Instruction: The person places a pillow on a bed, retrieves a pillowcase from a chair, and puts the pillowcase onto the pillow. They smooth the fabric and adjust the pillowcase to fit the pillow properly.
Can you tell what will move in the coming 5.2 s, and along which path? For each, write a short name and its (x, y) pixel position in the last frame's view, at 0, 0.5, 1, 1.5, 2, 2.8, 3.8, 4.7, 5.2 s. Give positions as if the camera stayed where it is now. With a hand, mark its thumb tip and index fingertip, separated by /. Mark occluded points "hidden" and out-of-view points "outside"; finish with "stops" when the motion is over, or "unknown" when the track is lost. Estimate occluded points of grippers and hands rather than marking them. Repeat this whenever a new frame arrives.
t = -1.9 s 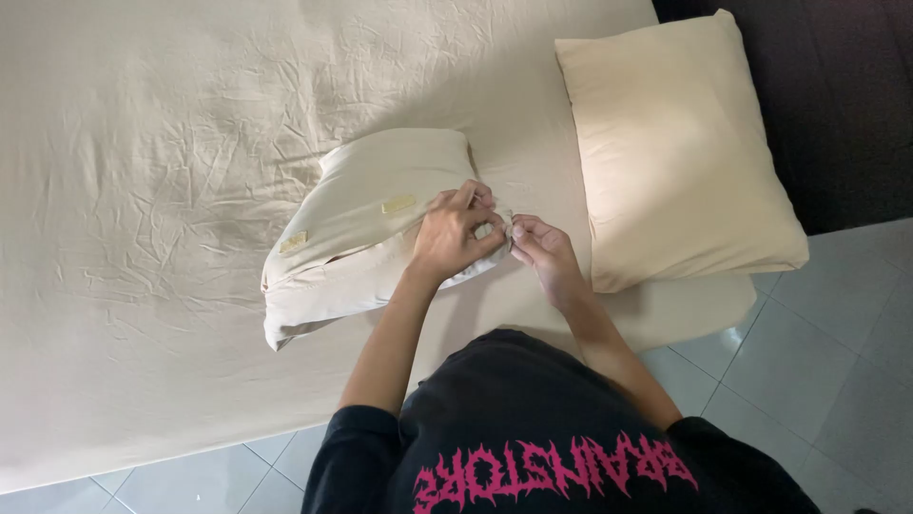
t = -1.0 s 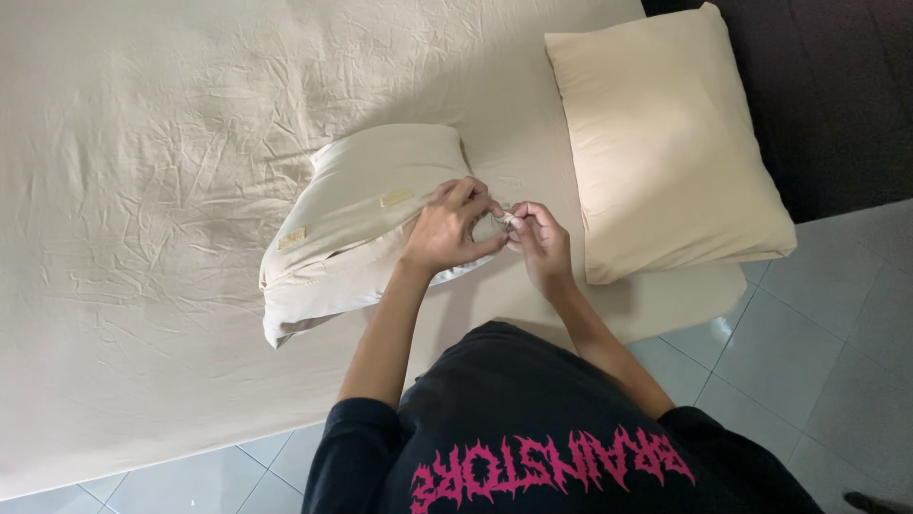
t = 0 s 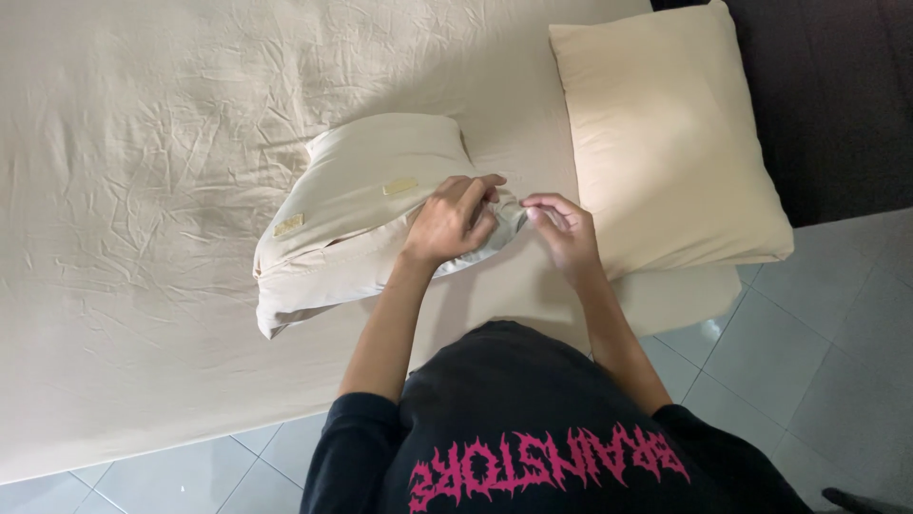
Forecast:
cream pillow in pillowcase: (374, 208) (386, 200) (383, 205) (383, 208) (381, 212) (437, 172) (426, 190) (441, 203) (410, 208)
left hand: (488, 210)/(499, 183) (435, 207)/(424, 206) (427, 202)/(420, 205) (440, 206)/(422, 220) (473, 201)/(458, 208) (396, 231)/(377, 207) (399, 245)/(372, 266) (449, 230)/(438, 237) (425, 247)/(402, 240)
right hand: (527, 212)/(522, 202) (553, 184)/(540, 171) (531, 210)/(529, 201) (526, 228)/(528, 223) (467, 259)/(478, 193) (435, 233)/(444, 176) (457, 212)/(465, 189) (469, 216)/(473, 214) (492, 222)/(496, 214)

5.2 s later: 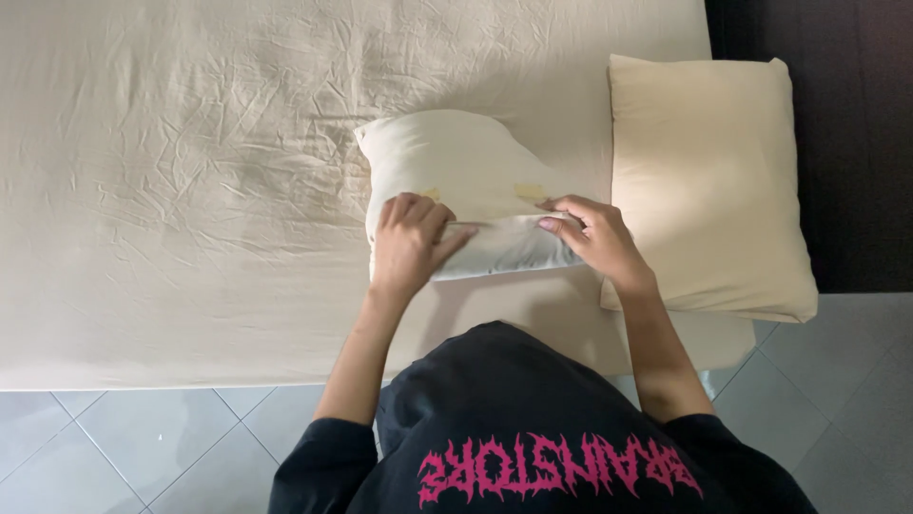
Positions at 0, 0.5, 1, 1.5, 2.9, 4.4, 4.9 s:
cream pillow in pillowcase: (464, 193) (451, 202) (445, 206) (446, 207) (486, 209) (471, 200) (465, 203)
left hand: (470, 233)/(448, 222) (496, 228)/(483, 238) (510, 239)/(496, 230) (504, 235)/(486, 242) (483, 235)/(414, 235) (474, 279)/(458, 250) (447, 268)/(449, 264)
right hand: (542, 222)/(546, 216) (533, 232)/(534, 230) (549, 227)/(555, 236) (518, 233)/(526, 233) (503, 278)/(498, 273) (470, 256)/(469, 248) (462, 281)/(485, 257)

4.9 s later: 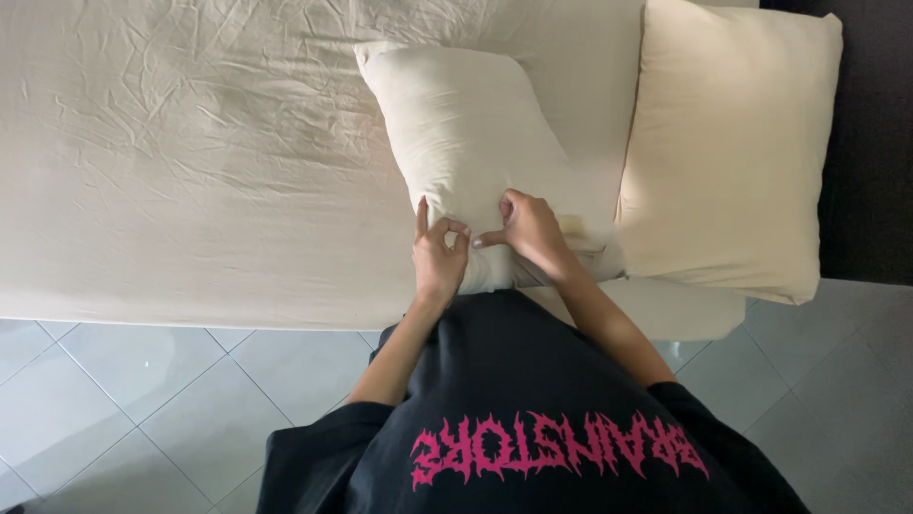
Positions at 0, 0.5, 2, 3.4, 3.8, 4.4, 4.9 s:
cream pillow in pillowcase: (485, 157) (490, 166) (586, 153) (559, 159) (546, 164) (588, 111) (588, 111)
left hand: (464, 232)/(467, 227) (454, 210)/(454, 202) (549, 325)/(543, 313) (396, 312)/(404, 320) (443, 249)/(421, 243) unknown
right hand: (479, 246)/(505, 222) (582, 277)/(596, 260) (490, 229)/(509, 208) (575, 345)/(587, 304) (602, 438)/(588, 423) (505, 453)/(499, 444) outside

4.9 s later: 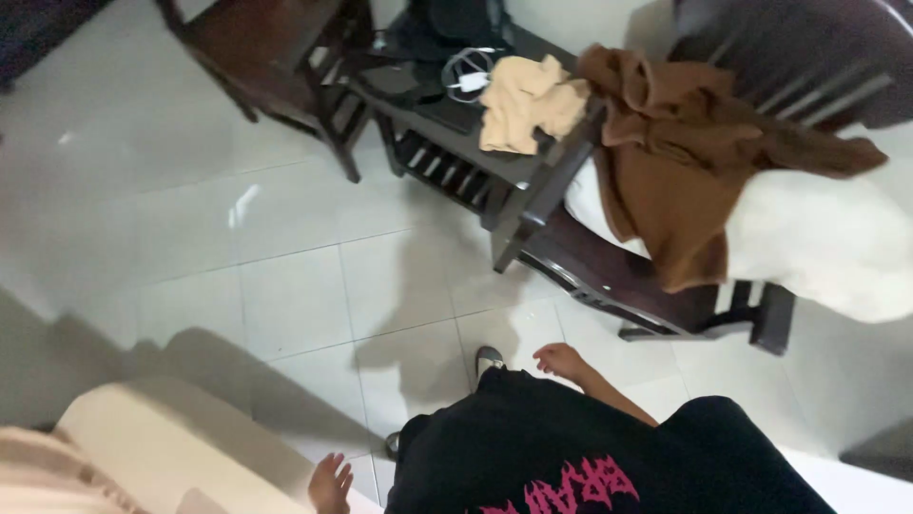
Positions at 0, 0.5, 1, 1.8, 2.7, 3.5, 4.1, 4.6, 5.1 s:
white bolster pillow: (792, 236) (792, 236) (792, 236) (827, 287) (861, 307) (474, 277) outside outside outside
brown blanket: (685, 157) (685, 157) (685, 157) (716, 167) (671, 146) hidden hidden hidden hidden
left hand: (329, 461)/(335, 456) (454, 307)/(459, 310) (573, 289)/(571, 301) (680, 244)/(691, 253) (664, 193)/(666, 210) (429, 341)/(464, 324) outside outside outside
right hand: (542, 354)/(536, 360) (640, 313)/(628, 313) (823, 294)/(818, 281) (770, 239)/(790, 241) outside (611, 299)/(615, 305) (351, 439)/(352, 420) outside/(156, 513) outside

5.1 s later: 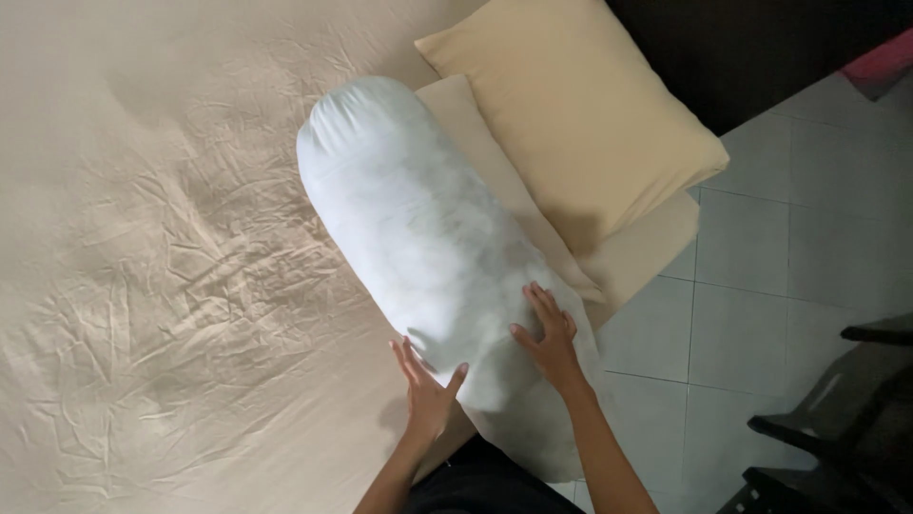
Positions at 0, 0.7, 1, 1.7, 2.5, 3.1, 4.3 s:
white bolster pillow: (449, 264) (635, 212) stops
peach bolster pillowcase: outside outside outside outside outside outside (770, 385)
left hand: (471, 367)/(407, 339) (451, 392)/(431, 365) (437, 443)/(433, 434) (628, 413)/(619, 416) outside outside (872, 439)/(855, 420)
right hand: (511, 326)/(526, 289) (563, 504)/(559, 508) outside outside outside outside outside

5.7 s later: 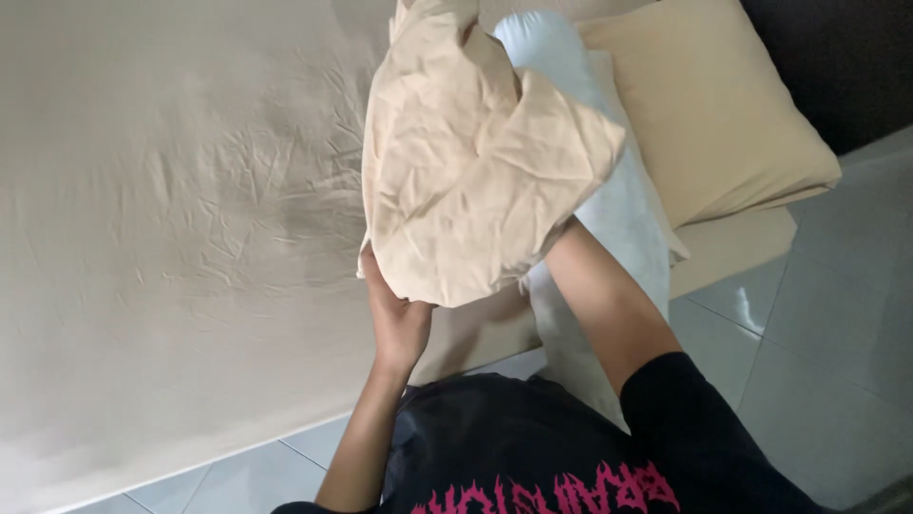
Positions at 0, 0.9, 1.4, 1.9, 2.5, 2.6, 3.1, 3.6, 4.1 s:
peach bolster pillowcase: (471, 164) (471, 201) (447, 226) (463, 226) (441, 211) (449, 209) (475, 216) (456, 237) (476, 240)
left hand: (435, 275)/(369, 231) (413, 224)/(429, 221) (475, 232)/(424, 160) (431, 211)/(448, 209) (488, 232)/(453, 199) (485, 240)/(454, 206) (432, 231)/(444, 232) (419, 256)/(395, 232) (471, 246)/(473, 228)
right hand: (522, 203)/(496, 225) (585, 167)/(579, 166) (509, 230)/(526, 231) (531, 212)/(548, 162) (524, 160)/(504, 176) (537, 154)/(516, 169) (603, 145)/(609, 139) (541, 159)/(536, 180) (539, 149)/(527, 171)

